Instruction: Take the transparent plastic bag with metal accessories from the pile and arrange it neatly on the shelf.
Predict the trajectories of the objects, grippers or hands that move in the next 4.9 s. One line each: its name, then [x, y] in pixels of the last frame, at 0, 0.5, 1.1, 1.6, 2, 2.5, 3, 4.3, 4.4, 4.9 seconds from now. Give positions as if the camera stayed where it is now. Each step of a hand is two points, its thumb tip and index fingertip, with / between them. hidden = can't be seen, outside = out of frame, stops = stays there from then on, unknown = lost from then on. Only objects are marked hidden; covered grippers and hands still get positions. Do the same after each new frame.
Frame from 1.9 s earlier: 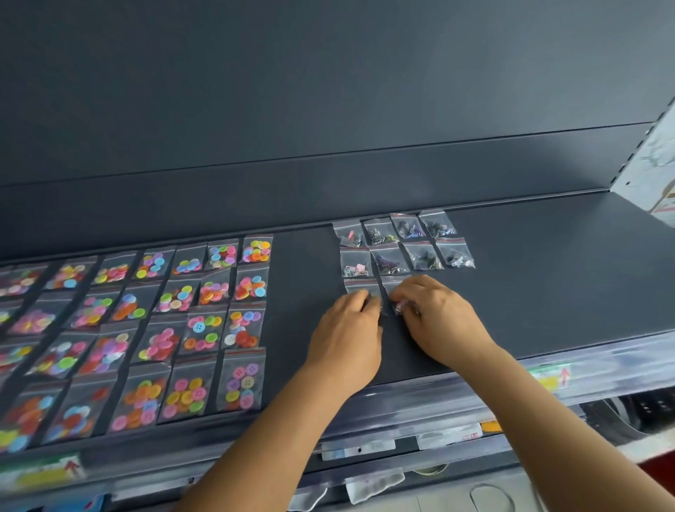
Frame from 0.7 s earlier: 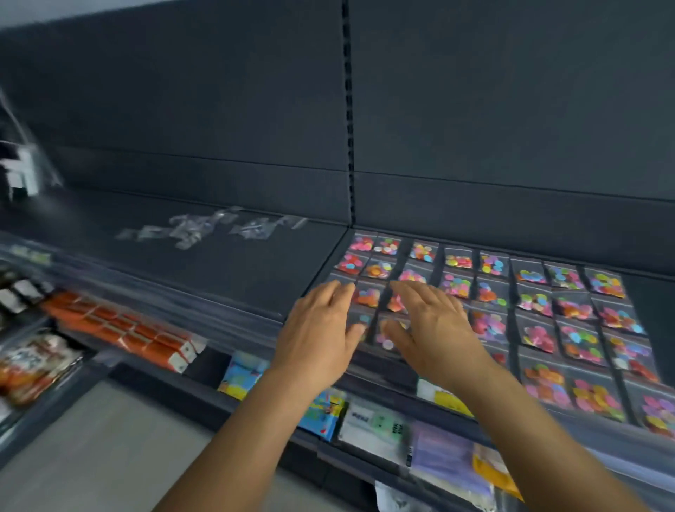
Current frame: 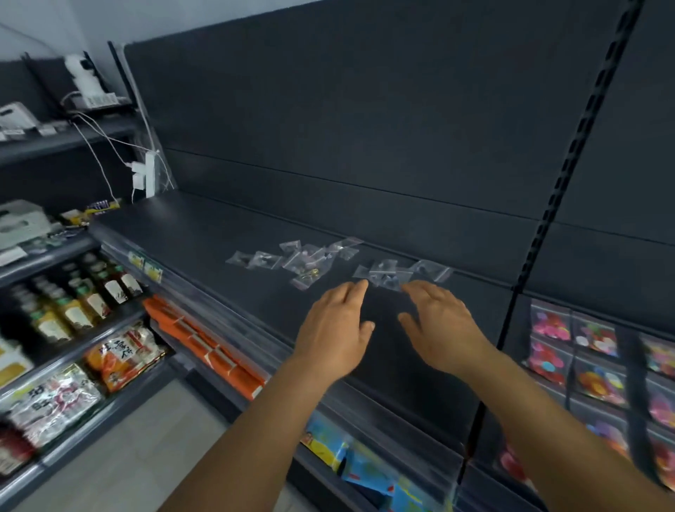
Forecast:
clear zip bag with small metal parts: [377, 274] [377, 274] [383, 293] [363, 281] [398, 279] [616, 420] hidden hidden hidden hidden
clear zip bag with dark metal parts: [397, 277] [397, 277] [397, 289] [394, 287] [427, 286] outside hidden hidden hidden hidden
left hand: [372, 313]/[364, 268] [368, 287]/[383, 260] [371, 287]/[390, 266] [362, 281]/[357, 277] [403, 282]/[401, 287] [616, 423]/[622, 420] unknown
right hand: [398, 310]/[403, 277] [392, 289]/[393, 265] [394, 295]/[406, 288] [400, 291]/[402, 285] [437, 288]/[433, 286] outside unknown

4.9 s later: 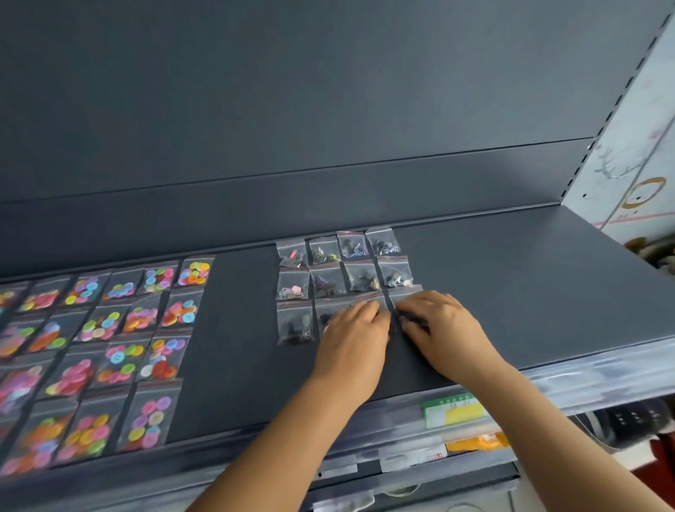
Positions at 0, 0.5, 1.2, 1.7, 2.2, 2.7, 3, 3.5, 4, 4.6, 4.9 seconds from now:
left hand: [376, 351]/[381, 331] [389, 329]/[393, 298] [189, 339]/[165, 285] outside outside outside outside outside outside outside outside
right hand: [407, 321]/[397, 310] [400, 317]/[397, 308] [192, 344]/[198, 280] outside outside outside outside outside outside outside outside

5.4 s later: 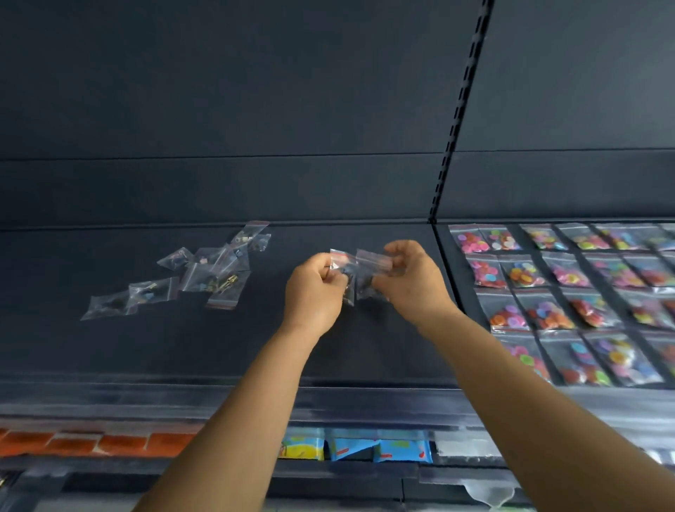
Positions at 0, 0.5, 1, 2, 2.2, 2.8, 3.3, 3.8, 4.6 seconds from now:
clear zip bag with metal clips: [343, 276] [558, 285] outside outside outside outside outside stops
clear zip bag with dark metal clips: [372, 274] [601, 287] outside outside outside outside stops
left hand: [337, 273]/[349, 267] [559, 273]/[560, 282] outside outside outside outside outside outside [524, 415]/[473, 357]
right hand: [376, 277]/[385, 251] [619, 269]/[621, 267] outside outside outside outside outside outside [545, 392]/[506, 330]

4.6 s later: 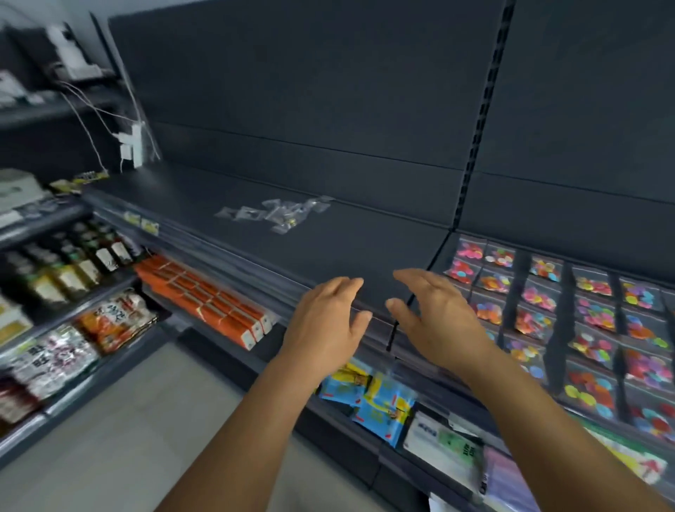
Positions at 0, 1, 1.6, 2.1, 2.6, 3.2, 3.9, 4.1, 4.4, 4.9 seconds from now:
clear zip bag with bronze metal parts: [227, 213] [227, 213] [242, 218] [243, 218] [264, 203] [419, 288] outside outside outside outside
clear zip bag with silver metal parts: [250, 214] [250, 214] [249, 224] [251, 224] [275, 205] [450, 297] outside outside outside outside
left hand: [368, 303]/[361, 267] [243, 217]/[241, 202] [229, 212]/[233, 205] [235, 219]/[232, 217] [265, 204]/[264, 201] [426, 288]/[437, 283] outside outside outside outside
right hand: [388, 298]/[395, 266] [254, 220]/[254, 205] [250, 220]/[244, 224] [247, 223]/[252, 220] [270, 206]/[279, 198] [455, 292]/[465, 293] outside outside outside outside

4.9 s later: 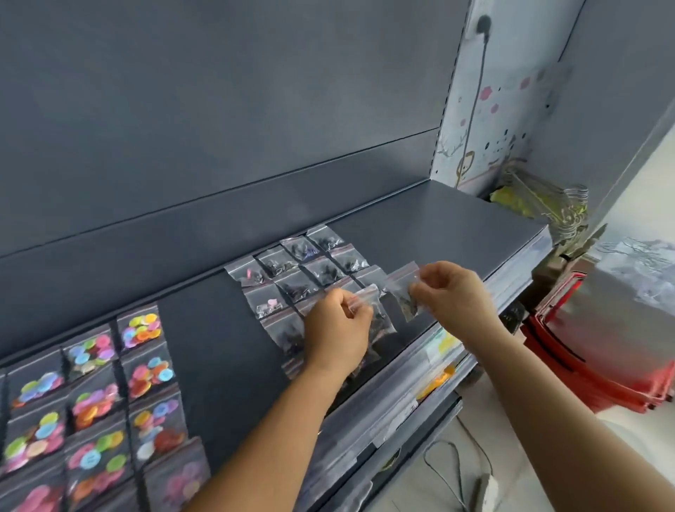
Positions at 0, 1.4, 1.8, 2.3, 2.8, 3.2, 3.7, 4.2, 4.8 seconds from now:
clear zip bag with bronze metal parts: [372, 314] [389, 322] [380, 339] stops
clear zip bag with silver metal parts: [405, 291] [410, 311] [407, 325] stops
left hand: [365, 303]/[362, 304] [409, 327]/[406, 320] [392, 333]/[369, 291] outside/[59, 480] unknown
right hand: [410, 282]/[413, 278] [414, 313]/[406, 319] [391, 322]/[374, 287] outside/[132, 435] unknown

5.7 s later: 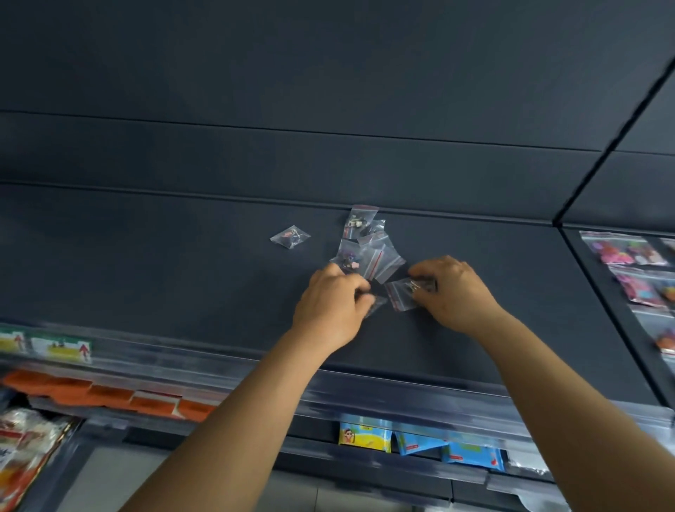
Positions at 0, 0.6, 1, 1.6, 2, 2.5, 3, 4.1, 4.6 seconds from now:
clear zip bag with metal accessories: [370, 301] [376, 298] [460, 278] outside outside outside outside outside outside
clear zip bag with gold metal clips: [409, 292] [409, 302] [500, 283] outside outside outside outside outside outside
left hand: [366, 288]/[367, 279] [380, 310]/[354, 292] [471, 300]/[467, 284] outside outside outside outside outside outside
right hand: [414, 288]/[410, 268] [417, 301]/[418, 297] [493, 291]/[496, 290] outside outside outside outside outside outside

